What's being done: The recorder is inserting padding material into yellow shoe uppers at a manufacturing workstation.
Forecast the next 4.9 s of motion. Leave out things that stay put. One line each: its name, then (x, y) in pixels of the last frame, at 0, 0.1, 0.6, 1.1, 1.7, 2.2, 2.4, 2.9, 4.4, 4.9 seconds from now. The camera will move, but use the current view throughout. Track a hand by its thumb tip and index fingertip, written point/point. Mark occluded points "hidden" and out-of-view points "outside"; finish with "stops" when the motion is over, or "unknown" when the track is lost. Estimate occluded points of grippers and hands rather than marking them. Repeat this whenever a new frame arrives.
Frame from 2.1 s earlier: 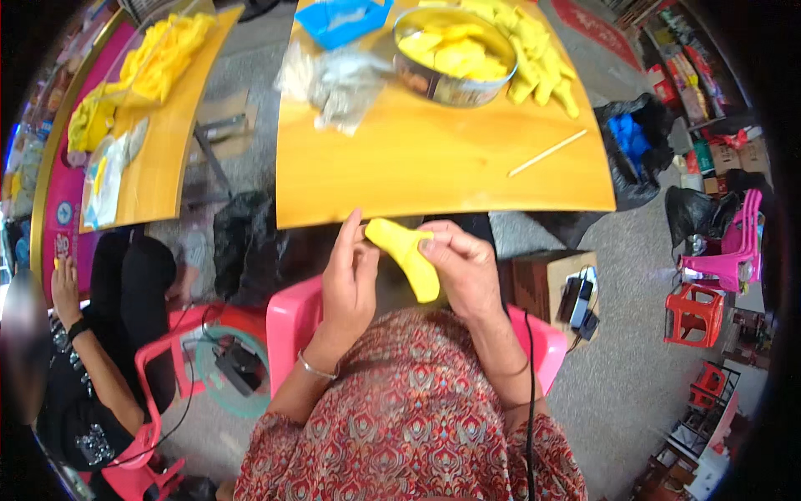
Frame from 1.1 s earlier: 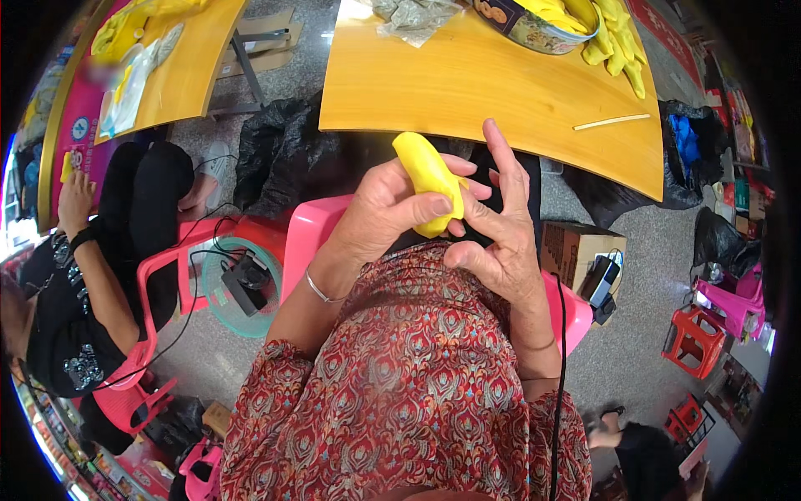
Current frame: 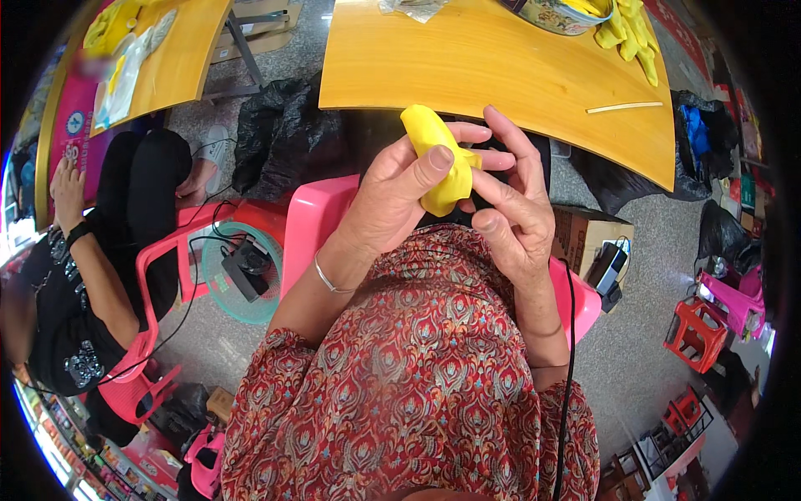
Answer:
yellow fabric shoe upper: (441, 157) (438, 156) (448, 157) (448, 155) (450, 156) (452, 161) (451, 161) (450, 159) (445, 150) (433, 140)
left hand: (442, 137)/(481, 132) (445, 146)/(481, 135) (467, 158)/(488, 161) (440, 133)/(459, 108) (458, 153)/(471, 126) (479, 176)/(485, 137) (455, 151)/(481, 129) (427, 133)/(479, 115) (440, 131)/(464, 120) (412, 120)/(445, 113)
right hand: (465, 222)/(464, 171) (469, 235)/(461, 172) (444, 224)/(455, 157) (500, 188)/(457, 152) (462, 199)/(455, 155) (481, 194)/(450, 161) (477, 187)/(474, 161) (471, 180)/(477, 174) (471, 158)/(472, 150) (474, 158)/(472, 142)

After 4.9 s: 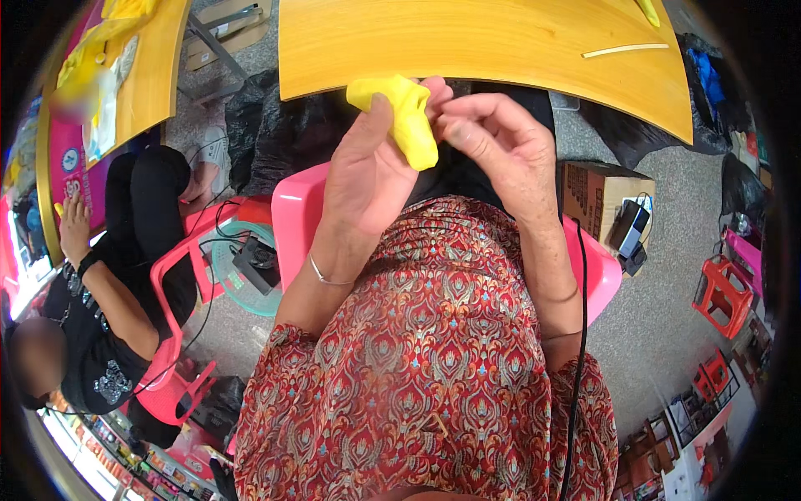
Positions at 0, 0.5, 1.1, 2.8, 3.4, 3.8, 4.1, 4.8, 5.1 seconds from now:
yellow fabric shoe upper: (403, 113) (388, 109) (393, 100) (404, 129) (405, 133) (405, 136) (407, 127) (401, 146) (407, 135)
left hand: (373, 96)/(413, 80) (386, 102)/(402, 81) (376, 86)/(390, 57) (344, 86)/(452, 79) (325, 93)/(448, 85) (372, 113)/(448, 111) (372, 107)/(438, 82) (419, 142)/(444, 111) (411, 118)/(445, 92)
right hand: (449, 126)/(446, 108) (418, 156)/(419, 135) (425, 149)/(422, 132) (431, 155)/(441, 122) (422, 205)/(421, 129) (412, 242)/(405, 137) (410, 222)/(408, 126) (410, 236)/(398, 144) (399, 208)/(399, 126)

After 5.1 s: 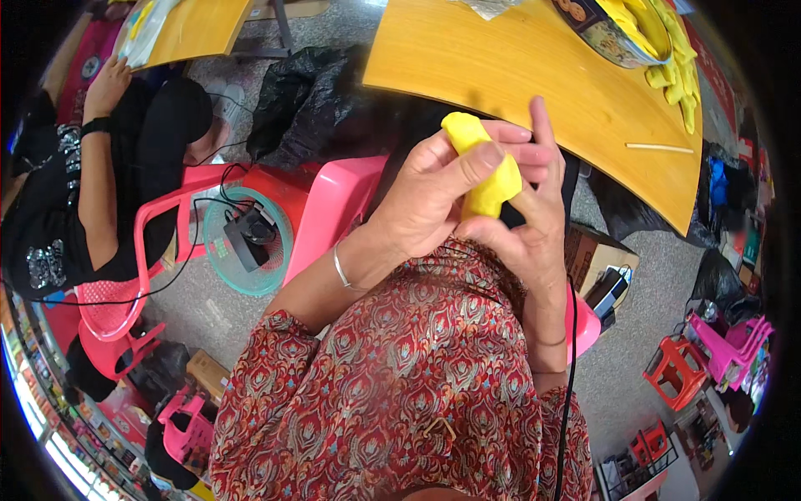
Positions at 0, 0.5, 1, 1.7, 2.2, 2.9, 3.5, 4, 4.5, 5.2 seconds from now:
yellow fabric shoe upper: (487, 167) (496, 169) (497, 166) (497, 150) (485, 135) (503, 138) (492, 132) (512, 130) (520, 124) (498, 141)
left hand: (506, 156)/(527, 143) (499, 157)/(529, 125) (481, 143)/(503, 132) (494, 152)/(510, 128) (479, 111)/(509, 107) (513, 160)/(513, 132) (508, 189)/(512, 157) (502, 179)/(499, 137) (496, 160)/(497, 133) (492, 176)/(495, 152)
right hand: (456, 226)/(478, 155) (497, 192)/(527, 136) (496, 193)/(528, 139) (515, 168)/(533, 137) (515, 162)/(537, 119) (533, 150)/(546, 126) (530, 151)/(529, 122) (516, 150)/(511, 138) (526, 149)/(523, 139) (509, 156)/(510, 145)

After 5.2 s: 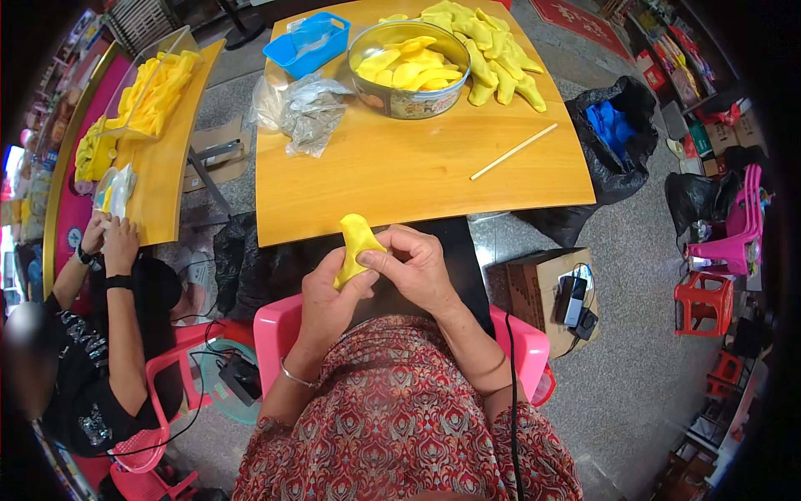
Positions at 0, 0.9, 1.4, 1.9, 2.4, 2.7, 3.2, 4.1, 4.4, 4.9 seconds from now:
yellow fabric shoe upper: (359, 249) (366, 241) (410, 207) (412, 210) (414, 197) (394, 222) (360, 213) (411, 225) (409, 237) (381, 248)
left hand: (370, 275)/(367, 256) (370, 271)/(365, 248) (324, 261)/(327, 244) (324, 257)/(329, 242) (331, 251)/(334, 233) (351, 241)/(348, 220) (346, 240)/(361, 225) (358, 259)/(364, 253) (360, 261)/(365, 253) (362, 241)/(371, 226)
right hand: (364, 258)/(365, 249) (365, 257)/(364, 232) (413, 203)/(422, 194) (412, 196)/(416, 188) (415, 191)/(423, 182) (395, 219)/(397, 202) (381, 234)/(379, 205) (411, 238)/(406, 239) (407, 253)/(406, 257) (383, 270)/(390, 261)

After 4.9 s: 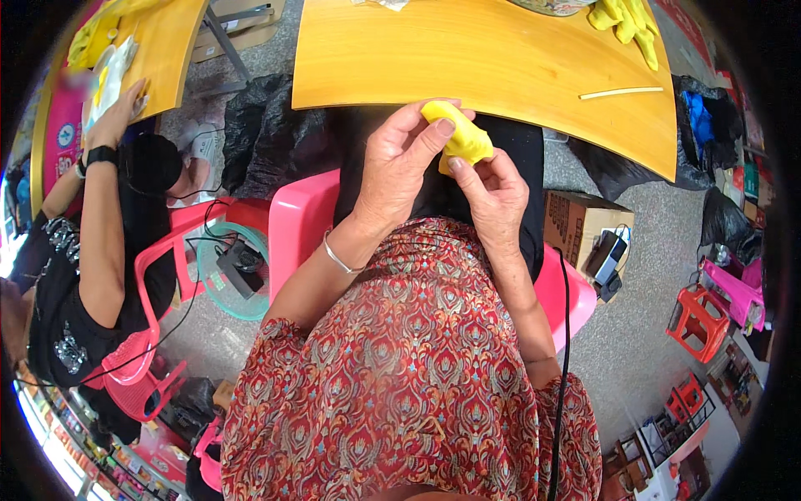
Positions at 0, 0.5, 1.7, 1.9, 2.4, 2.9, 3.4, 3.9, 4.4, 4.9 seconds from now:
yellow fabric shoe upper: (461, 135) (442, 129) (439, 153) (431, 155) (454, 166) (452, 156) (448, 154) (454, 168) (460, 187) (464, 186)
left hand: (448, 120)/(457, 105) (434, 121)/(457, 107) (426, 127)/(469, 115) (435, 141)/(468, 121) (451, 144)/(484, 134) (447, 142)/(467, 123) (444, 153)/(468, 131) (462, 179)/(478, 146) (471, 199)/(483, 186) (481, 199)/(488, 200)
right hand: (452, 163)/(462, 153) (445, 163)/(463, 149) (456, 200)/(453, 145) (448, 226)/(442, 158) (476, 173)/(460, 144) (491, 168)/(462, 140) (474, 165)/(472, 151) (471, 169)/(486, 145) (464, 197)/(452, 149) (468, 183)/(469, 155)

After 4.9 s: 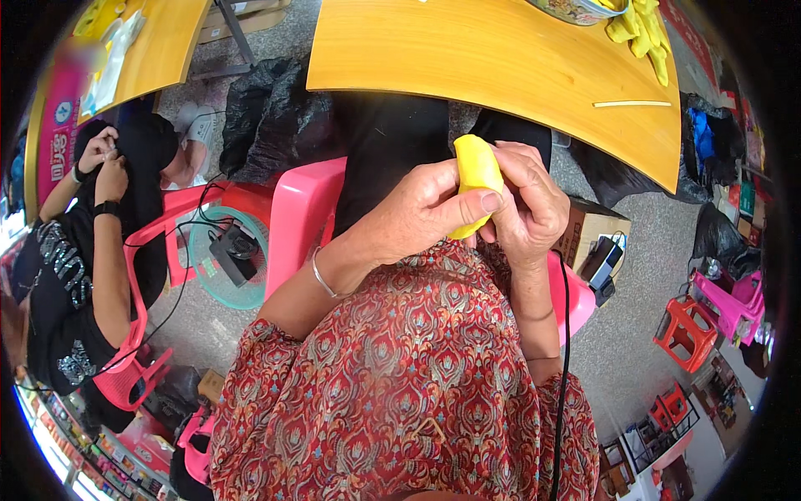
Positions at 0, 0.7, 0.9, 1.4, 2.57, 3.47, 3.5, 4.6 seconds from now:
yellow fabric shoe upper: (478, 182) (467, 173) (463, 171) (455, 159) (478, 155) (489, 148) (492, 148) (678, 30)
left hand: (496, 196)/(499, 197) (467, 153)/(493, 160) (445, 137)/(486, 146) (435, 133)/(489, 129) (482, 186)/(476, 147) (476, 178)/(481, 167) (478, 179)/(483, 166) (448, 130)/(453, 123)
right hand: (481, 179)/(486, 151) (493, 168)/(493, 139) (488, 169)/(495, 151) (473, 185)/(476, 162) (487, 150)/(488, 130) (492, 143)/(475, 137) (496, 142)/(478, 136) (677, 29)/(673, 29)

